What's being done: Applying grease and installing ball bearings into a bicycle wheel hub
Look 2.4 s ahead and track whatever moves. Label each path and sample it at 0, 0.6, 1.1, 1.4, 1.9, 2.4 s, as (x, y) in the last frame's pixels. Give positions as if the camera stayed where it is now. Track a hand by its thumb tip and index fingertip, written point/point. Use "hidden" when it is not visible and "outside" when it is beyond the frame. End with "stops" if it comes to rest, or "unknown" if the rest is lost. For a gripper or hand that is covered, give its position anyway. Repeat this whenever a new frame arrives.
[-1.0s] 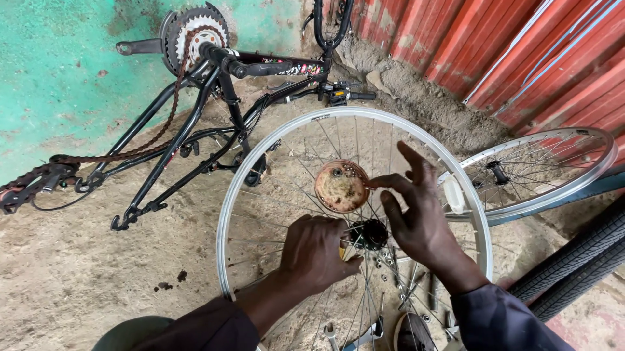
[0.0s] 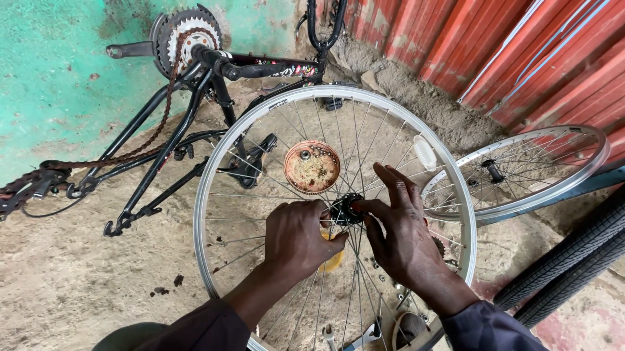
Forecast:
right hand: (364, 219)/(356, 211) (362, 228)/(349, 210) (356, 229)/(348, 211) (354, 232)/(350, 216) (371, 225)/(363, 214) (366, 234)/(353, 214)

